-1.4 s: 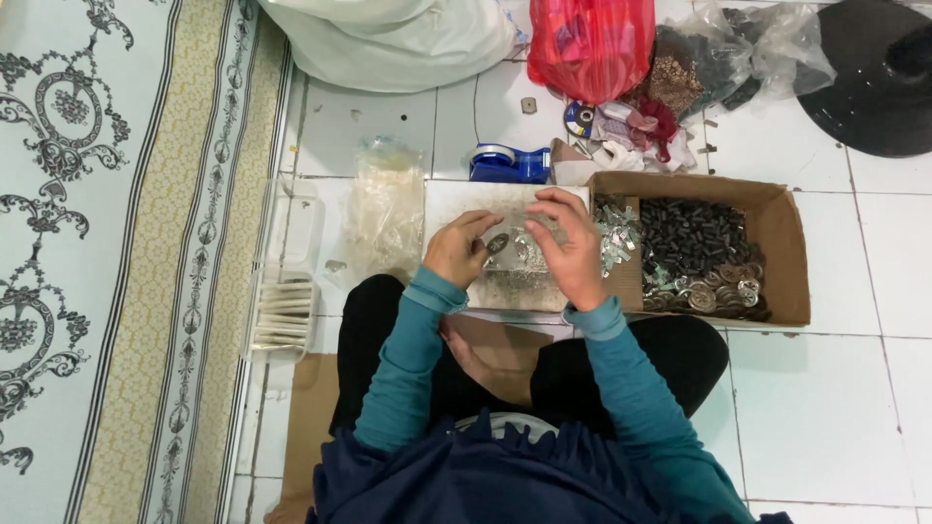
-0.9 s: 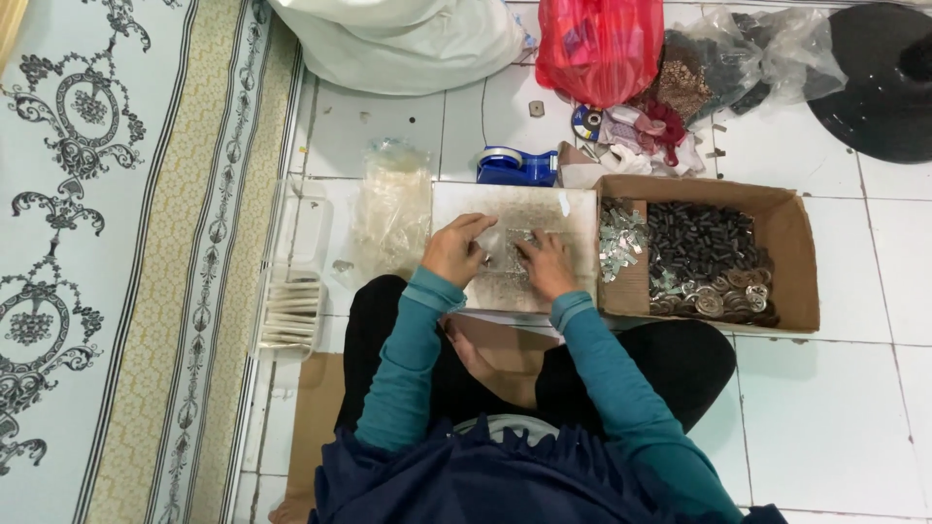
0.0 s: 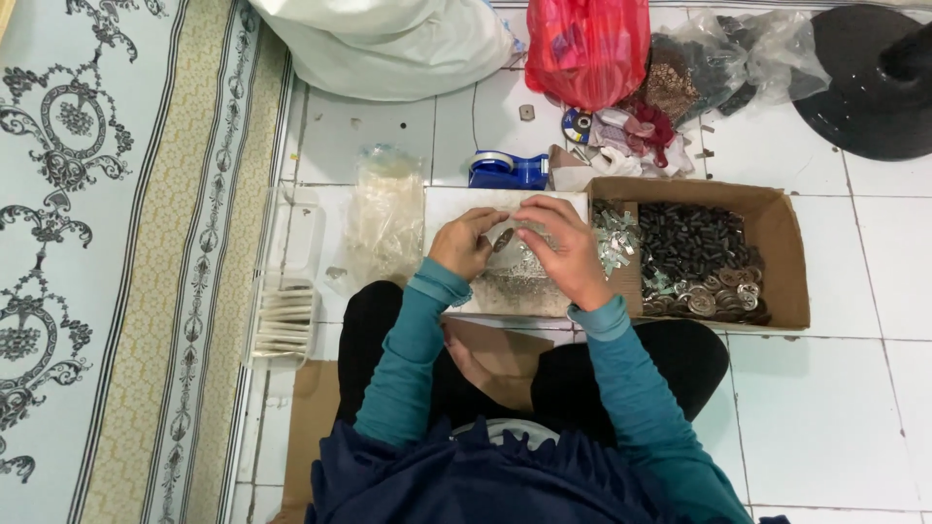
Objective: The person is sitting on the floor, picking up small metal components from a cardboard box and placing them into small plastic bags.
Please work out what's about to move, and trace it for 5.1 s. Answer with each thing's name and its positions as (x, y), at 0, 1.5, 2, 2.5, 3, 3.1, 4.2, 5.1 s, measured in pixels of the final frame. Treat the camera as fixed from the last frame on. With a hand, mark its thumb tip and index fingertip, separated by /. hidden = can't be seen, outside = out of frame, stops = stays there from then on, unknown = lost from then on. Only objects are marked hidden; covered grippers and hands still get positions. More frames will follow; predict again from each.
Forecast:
small clear plastic bag: (508, 246) (493, 249) (501, 244) (500, 258) (504, 256) (502, 257) (530, 306) (525, 298)
round silver metal ring: hidden (528, 244) (519, 255) (510, 267) (500, 280) (499, 280) (521, 258) (522, 257)
left hand: (480, 240)/(506, 214) (473, 252)/(496, 218) (472, 243)/(497, 212) (481, 242)/(512, 202) (464, 243)/(468, 222) (462, 249)/(467, 228) (511, 296)/(509, 263) (508, 301)/(511, 269)
right hand: (517, 230)/(514, 216) (535, 246)/(541, 228) (526, 218)/(517, 202) (501, 266)/(502, 254) (505, 263)/(512, 253) (509, 252)/(511, 247) (556, 324)/(547, 321) (538, 290)/(527, 275)

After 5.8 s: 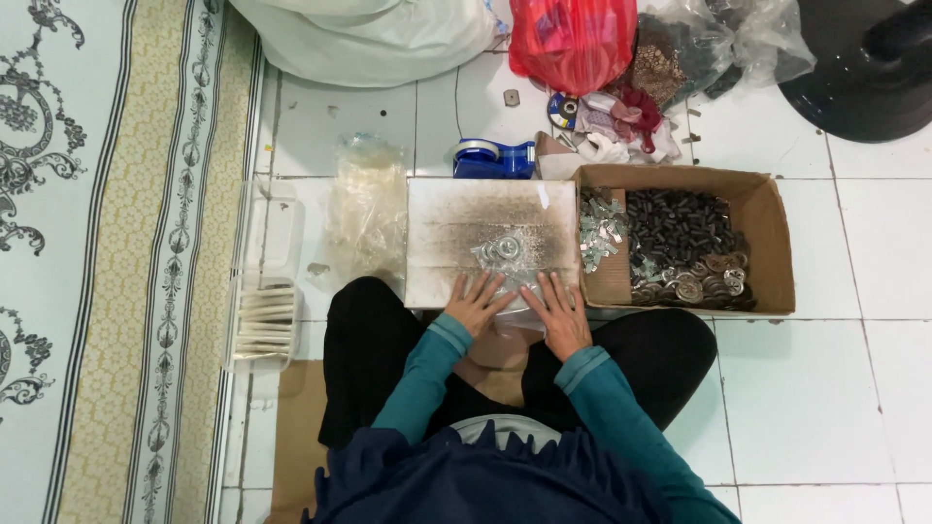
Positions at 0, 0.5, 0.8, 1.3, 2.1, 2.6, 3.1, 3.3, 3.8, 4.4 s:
left hand: (495, 310)/(515, 293) (489, 291)/(502, 263) (499, 300)/(510, 270) (505, 292)/(518, 265) (471, 311)/(493, 285) (487, 278)/(483, 275) (477, 295)/(473, 268) (476, 298)/(474, 268) (514, 332)/(513, 278) (503, 307)/(513, 281)
right hand: (551, 319)/(520, 287) (544, 320)/(514, 290) (533, 314)/(509, 293) (517, 322)/(500, 304) (531, 288)/(523, 282) (529, 279)/(543, 251) (525, 299)/(524, 271) (527, 300)/(518, 275) (531, 304)/(523, 277) (511, 319)/(515, 277)

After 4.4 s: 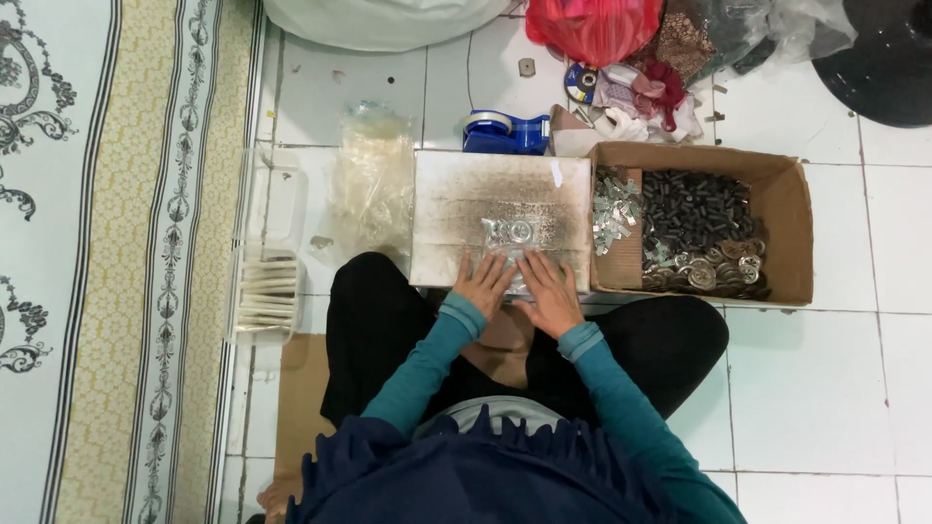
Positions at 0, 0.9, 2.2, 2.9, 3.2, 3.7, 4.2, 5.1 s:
left hand: (505, 288)/(516, 262) (499, 257)/(489, 258) (495, 273)/(492, 256) (492, 258)/(485, 257) (487, 256)/(477, 259) (492, 261)/(496, 254) (493, 260)/(495, 257) (486, 247)/(470, 258)
right hand: (512, 302)/(518, 258) (529, 258)/(538, 266) (520, 274)/(521, 253) (526, 256)/(532, 257) (521, 256)/(537, 258) (522, 256)/(524, 254) (518, 266)/(518, 255) (526, 251)/(537, 253)

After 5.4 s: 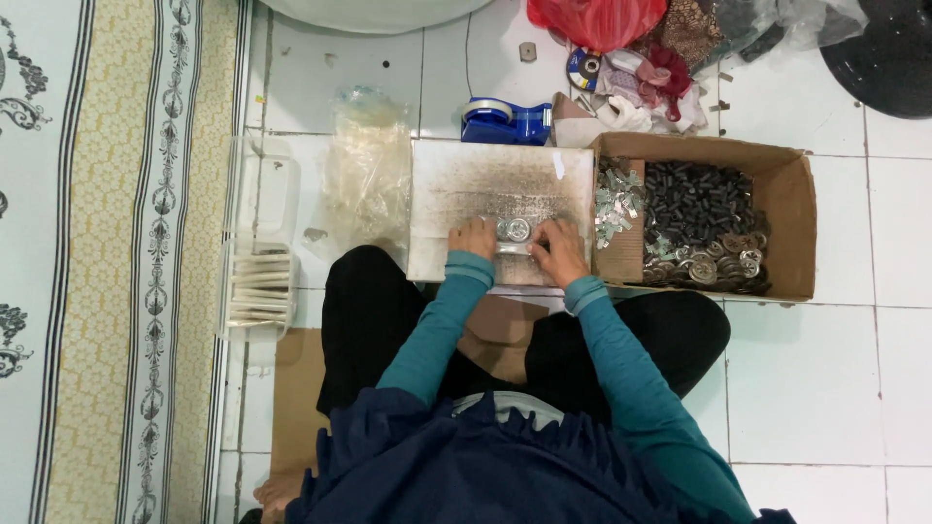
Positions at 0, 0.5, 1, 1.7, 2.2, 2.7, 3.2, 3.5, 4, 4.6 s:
left hand: (488, 227)/(485, 232) (505, 250)/(507, 244) (500, 242)/(490, 241) (494, 238)/(474, 236) (517, 245)/(531, 228) (516, 262)/(528, 234) stops
right hand: (528, 247)/(537, 240) (524, 258)/(526, 247) (528, 247)/(532, 242) (536, 237)/(545, 237) (536, 238)/(548, 239) (539, 231)/(547, 230) (555, 121)/(552, 115) (545, 103)/(543, 100) stops

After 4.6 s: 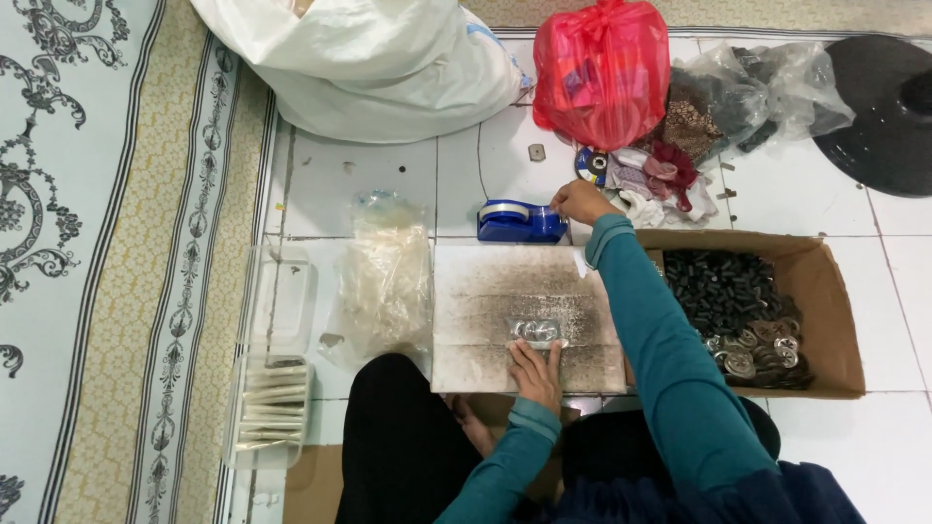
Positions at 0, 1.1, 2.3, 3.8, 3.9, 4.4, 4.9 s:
small clear plastic bag: (536, 333) (537, 332) (538, 330) (534, 338) (534, 336) (533, 346) (451, 361)
strip of clear tape: (553, 208) (565, 206) (574, 247) (545, 318) (546, 329) hidden hidden
left hand: (546, 369)/(554, 338) (548, 367)/(555, 337) (549, 366)/(556, 336) (552, 369)/(555, 341) (551, 368)/(554, 339) (516, 333)/(517, 343) (442, 347)/(438, 352)
right hand: (558, 212)/(554, 208) (573, 210)/(574, 196) (568, 262)/(572, 226) (547, 343)/(542, 284) (546, 343)/(551, 283) (536, 352)/(540, 337) (460, 361)/(463, 355)

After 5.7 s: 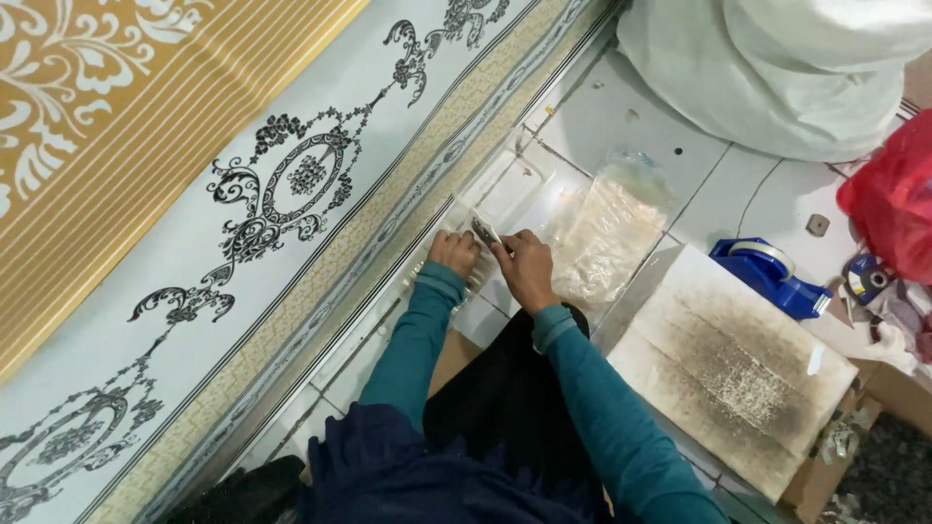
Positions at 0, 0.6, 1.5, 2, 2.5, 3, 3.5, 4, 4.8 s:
small clear plastic bag: (485, 233) (476, 239) (466, 223) stops
round silver metal ring: hidden hidden hidden hidden hidden hidden hidden (821, 480) (731, 423)
left hand: (469, 244)/(470, 249) (465, 239)/(465, 249) (660, 329)/(675, 324) (750, 421)/(758, 422) (762, 486)/(752, 476) (770, 491)/(771, 476) (774, 479)/(772, 470) (764, 441)/(749, 439) (719, 418)/(712, 411)
right hand: (495, 245)/(498, 243) (481, 250)/(488, 244) (706, 341)/(703, 327) (838, 477)/(841, 465) outside/(884, 520) (835, 522)/(848, 502) outside/(843, 521) (803, 475)/(814, 470) (830, 485)/(833, 475)

